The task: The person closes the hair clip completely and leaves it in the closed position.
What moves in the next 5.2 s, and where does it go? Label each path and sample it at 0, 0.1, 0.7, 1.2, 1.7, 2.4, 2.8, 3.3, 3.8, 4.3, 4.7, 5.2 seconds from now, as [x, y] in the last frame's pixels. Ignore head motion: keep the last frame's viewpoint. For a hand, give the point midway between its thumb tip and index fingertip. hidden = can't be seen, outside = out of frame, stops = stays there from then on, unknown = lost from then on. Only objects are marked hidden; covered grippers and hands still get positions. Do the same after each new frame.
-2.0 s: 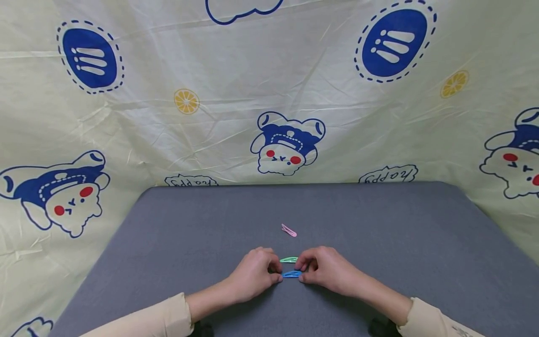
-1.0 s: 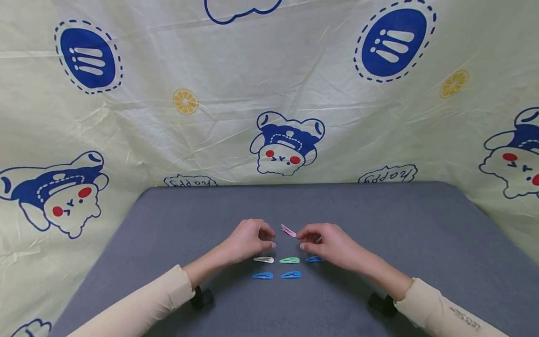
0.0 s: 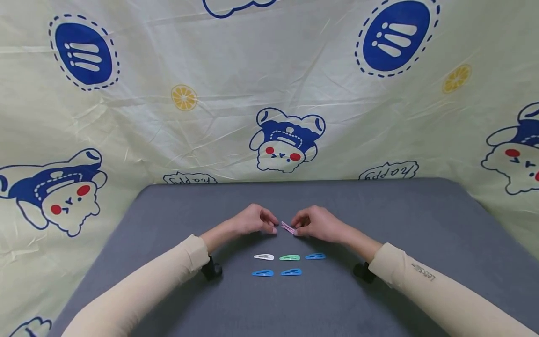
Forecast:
pink snap hair clip: [288, 228] [288, 227] [288, 232] [290, 231] [291, 232] [292, 222] [293, 218] [295, 220] [297, 230] [296, 245] [296, 248] [293, 253]
left hand: [286, 226] [286, 226] [287, 229] [286, 230] [284, 229] [284, 222] [284, 222] [286, 223] [285, 232] [288, 246] [290, 251] [294, 253]
right hand: [302, 228] [300, 228] [301, 232] [303, 232] [304, 231] [305, 222] [307, 218] [309, 219] [312, 228] [312, 242] [312, 246] [311, 250]

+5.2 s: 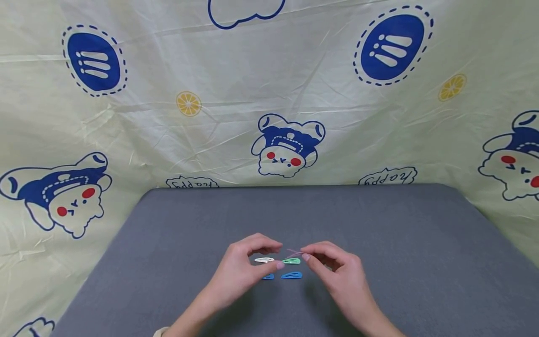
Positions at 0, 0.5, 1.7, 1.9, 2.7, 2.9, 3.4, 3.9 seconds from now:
pink snap hair clip: [294, 254] [292, 258] [291, 262] [292, 266] [295, 259] [295, 258] [299, 255] [309, 257]
left hand: [294, 255] [298, 260] [294, 261] [295, 264] [297, 262] [298, 261] [300, 258] [310, 257]
right hand: [311, 252] [308, 256] [307, 262] [308, 264] [311, 255] [312, 255] [315, 254] [322, 257]

